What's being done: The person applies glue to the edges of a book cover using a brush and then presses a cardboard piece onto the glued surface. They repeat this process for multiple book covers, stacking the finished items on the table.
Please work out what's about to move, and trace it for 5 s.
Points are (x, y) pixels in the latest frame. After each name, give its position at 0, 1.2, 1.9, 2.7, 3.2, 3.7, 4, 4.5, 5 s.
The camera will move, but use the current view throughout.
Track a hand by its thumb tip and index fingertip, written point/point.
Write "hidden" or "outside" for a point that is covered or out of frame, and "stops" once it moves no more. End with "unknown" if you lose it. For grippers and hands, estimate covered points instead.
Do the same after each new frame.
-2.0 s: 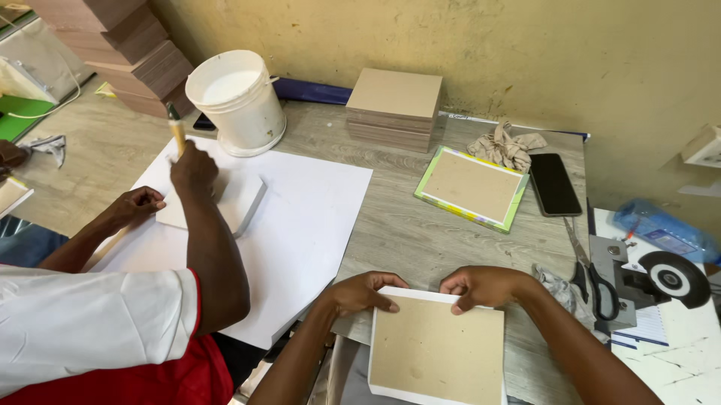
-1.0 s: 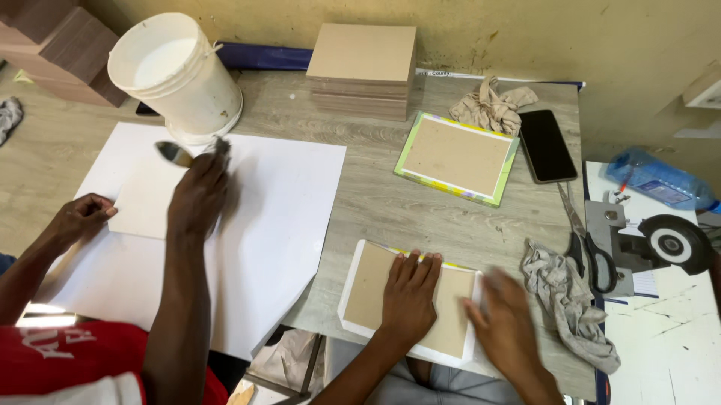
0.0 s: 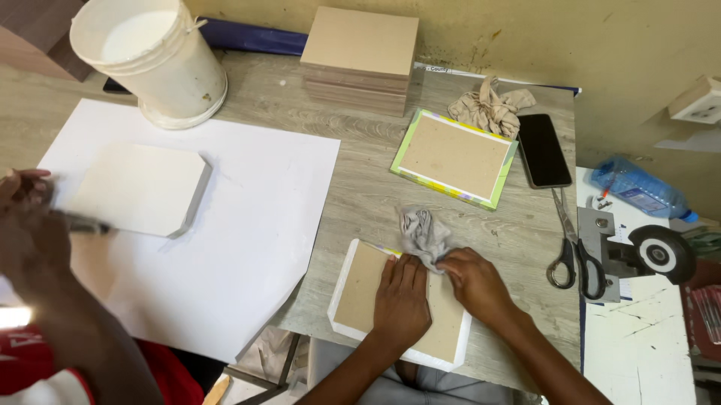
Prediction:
cardboard book cover with green printed wrap: (401, 304) (401, 312) (405, 313) (405, 307) (399, 309) (399, 315) (391, 300) (415, 313) (445, 346)
grey rag: (424, 236) (344, 215) (377, 235) (549, 284) stops
left hand: (418, 289)/(423, 263) (407, 281)/(391, 266) (391, 280)/(388, 276) (391, 347)/(395, 356) (372, 347)/(375, 334) (372, 347)/(373, 340) (363, 337)/(366, 320) (411, 312)/(390, 275) (465, 296)/(468, 283)
right hand: (447, 273)/(434, 267) (363, 237)/(356, 240) (406, 259)/(405, 257) (453, 264)/(446, 259) (456, 275)/(441, 295) (454, 326)/(444, 327) (449, 323)/(438, 307) (478, 301)/(464, 288) (480, 313)/(477, 310)

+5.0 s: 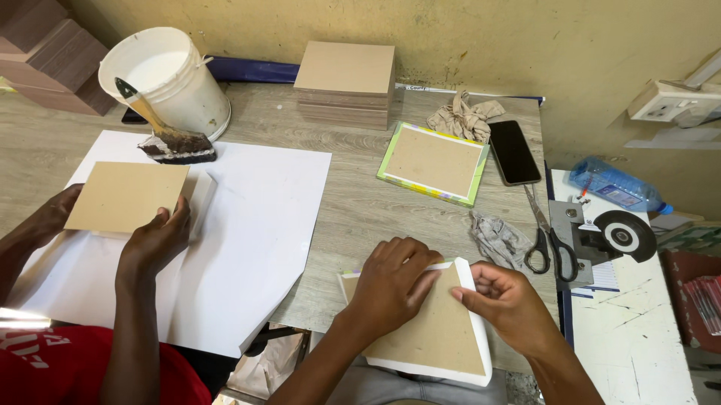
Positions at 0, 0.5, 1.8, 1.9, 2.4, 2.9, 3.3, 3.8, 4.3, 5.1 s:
cardboard book cover with green printed wrap: (422, 318) (424, 323) (417, 315) (421, 316) (425, 318) (411, 319) (421, 323) (430, 304) (407, 315) (400, 299)
left hand: (435, 270)/(437, 260) (440, 262)/(438, 259) (441, 269)/(442, 244) (438, 263)/(410, 286) (421, 272)/(435, 285) (428, 253)/(419, 277) (399, 297)/(405, 299) (362, 281)/(362, 260) (372, 279)/(378, 270) (412, 286)/(427, 265)
right hand: (454, 290)/(451, 289) (456, 286)/(450, 282) (463, 282)/(460, 278) (461, 283)/(455, 282) (456, 272)/(448, 272) (445, 270)/(440, 274) (431, 269)/(426, 273) (455, 293)/(449, 288) (449, 300)/(442, 285) (511, 318)/(531, 301)

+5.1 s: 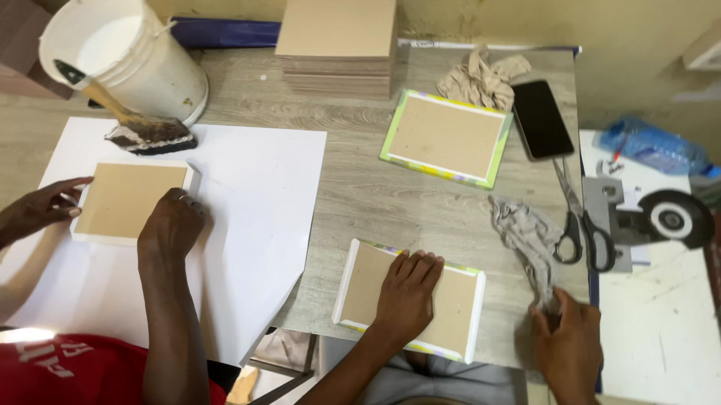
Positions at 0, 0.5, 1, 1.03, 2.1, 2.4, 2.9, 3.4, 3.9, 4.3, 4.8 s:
cardboard book cover with green printed wrap: (410, 299) (409, 298) (408, 301) (407, 302) (408, 302) (405, 306) (405, 306) (410, 321) (473, 366) (484, 373) (428, 366)
grey rag: (530, 244) (460, 219) (434, 218) (435, 220) (395, 226) (338, 206) (456, 228) (472, 263) stops
left hand: (423, 283)/(440, 260) (421, 284)/(429, 275) (425, 291)/(420, 268) (424, 290)/(418, 263) (387, 280)/(385, 281) (385, 280)/(386, 281) (379, 278)/(377, 268) (365, 276)/(343, 249) (423, 302)/(433, 299) (448, 311)/(442, 316) (356, 356)/(381, 338)
right hand: (534, 311)/(556, 290) (481, 270)/(466, 273) (441, 262)/(441, 264) (445, 263)/(444, 266) (442, 259)/(451, 261) (389, 250)/(395, 253) (471, 248)/(485, 219) (374, 252)/(388, 261) (432, 294)/(430, 299) (447, 327)/(445, 327) (501, 268)/(492, 268)

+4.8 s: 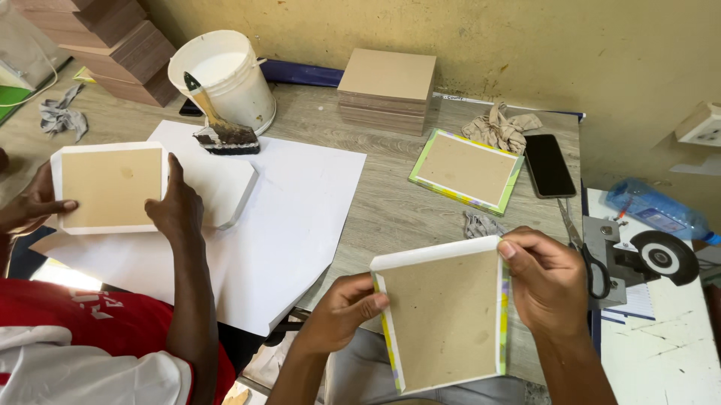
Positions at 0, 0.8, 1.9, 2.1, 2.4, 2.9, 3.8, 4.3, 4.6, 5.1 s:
cardboard book cover with green printed wrap: (442, 317) (403, 326) (419, 325) (408, 275) (434, 300) (435, 296) (454, 317) (444, 321) stops
left hand: (387, 297)/(405, 294) (423, 298)/(420, 300) (419, 278)/(429, 286) (366, 237)/(377, 233) (377, 247)/(397, 236) (379, 252)/(396, 244) (393, 316)/(427, 274) (376, 268)/(382, 296) (378, 268)/(394, 285) (363, 268)/(369, 289)
right hand: (506, 247)/(499, 248) (438, 292)/(434, 294) (440, 273)/(442, 277) (482, 263)/(481, 234) (469, 271)/(459, 252) (463, 275)/(458, 250) (484, 291)/(472, 263) (479, 294)/(473, 267) (473, 298)/(471, 268) (472, 299)/(473, 273)

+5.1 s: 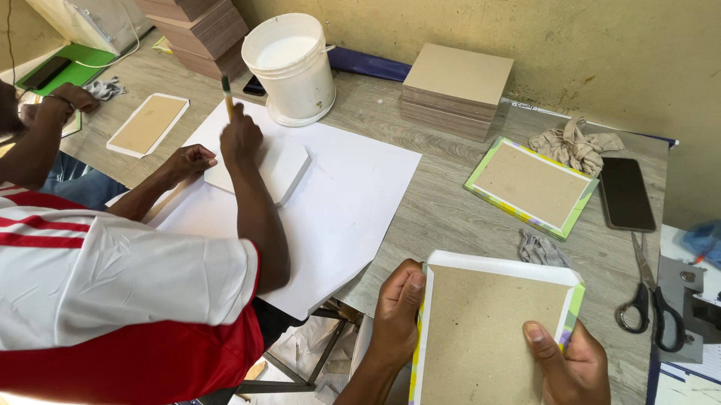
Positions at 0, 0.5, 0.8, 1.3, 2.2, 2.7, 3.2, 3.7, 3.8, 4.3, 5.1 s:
cardboard book cover with green printed wrap: (493, 344) (474, 335) (451, 335) (439, 304) (422, 306) (414, 310) (416, 312) (417, 307) (422, 307) (434, 321) (483, 390)
grey rag: (542, 250) (542, 250) (542, 250) (542, 250) (542, 250) (472, 209) (436, 187) (540, 298) (577, 304) (584, 306) (584, 306)
left hand: (421, 274)/(423, 297) (417, 255)/(413, 287) (418, 246)/(395, 267) (432, 256)/(432, 235) (433, 276)/(456, 254) (426, 275)/(437, 275) (425, 277)/(433, 281) (403, 279)/(418, 266) (373, 297)/(384, 287) (388, 338)/(387, 323) (450, 329)/(455, 327)
right hand: (532, 327)/(534, 299) (579, 288)/(516, 278) (513, 273)/(507, 291) (488, 255)/(482, 248) (460, 322)/(461, 301) (440, 255)/(438, 253) (427, 236)/(432, 244) (537, 341)/(537, 335) (567, 339)/(569, 335) (409, 315)/(406, 280) (457, 328)/(447, 335)

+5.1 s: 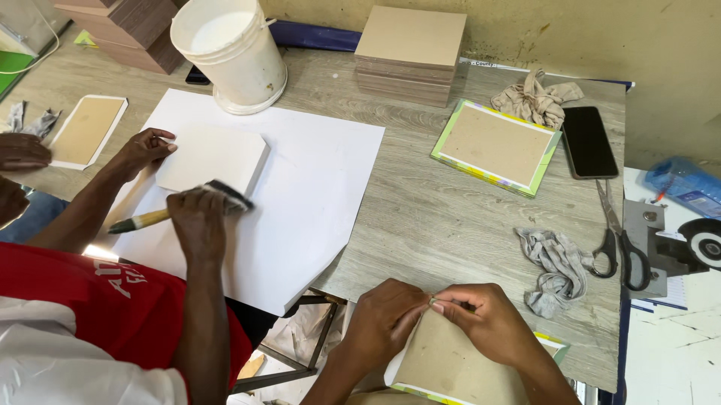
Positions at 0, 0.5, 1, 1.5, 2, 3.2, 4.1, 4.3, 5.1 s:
cardboard book cover with green printed wrap: (464, 360) (459, 365) (444, 319) (451, 365) (444, 371) (445, 350) (441, 284) (435, 280) (400, 283)
grey rag: (554, 270) (554, 270) (554, 270) (554, 270) (554, 270) (554, 270) (554, 270) (554, 270) (492, 219)
left hand: (425, 306)/(430, 302) (441, 303)/(434, 315) (399, 294)/(416, 289) (478, 320)/(463, 321) (474, 328)/(460, 338) (409, 282)/(391, 301) (455, 244)/(455, 221) (454, 239)/(454, 216) (419, 278)/(440, 270)
right hand: (434, 302)/(425, 310) (433, 310)/(451, 328) (531, 264)/(506, 256) (476, 318)/(482, 323) (482, 326)/(484, 328) (496, 300)/(490, 319) (460, 249)/(461, 224) (460, 257)/(463, 234) (434, 241)/(432, 237)

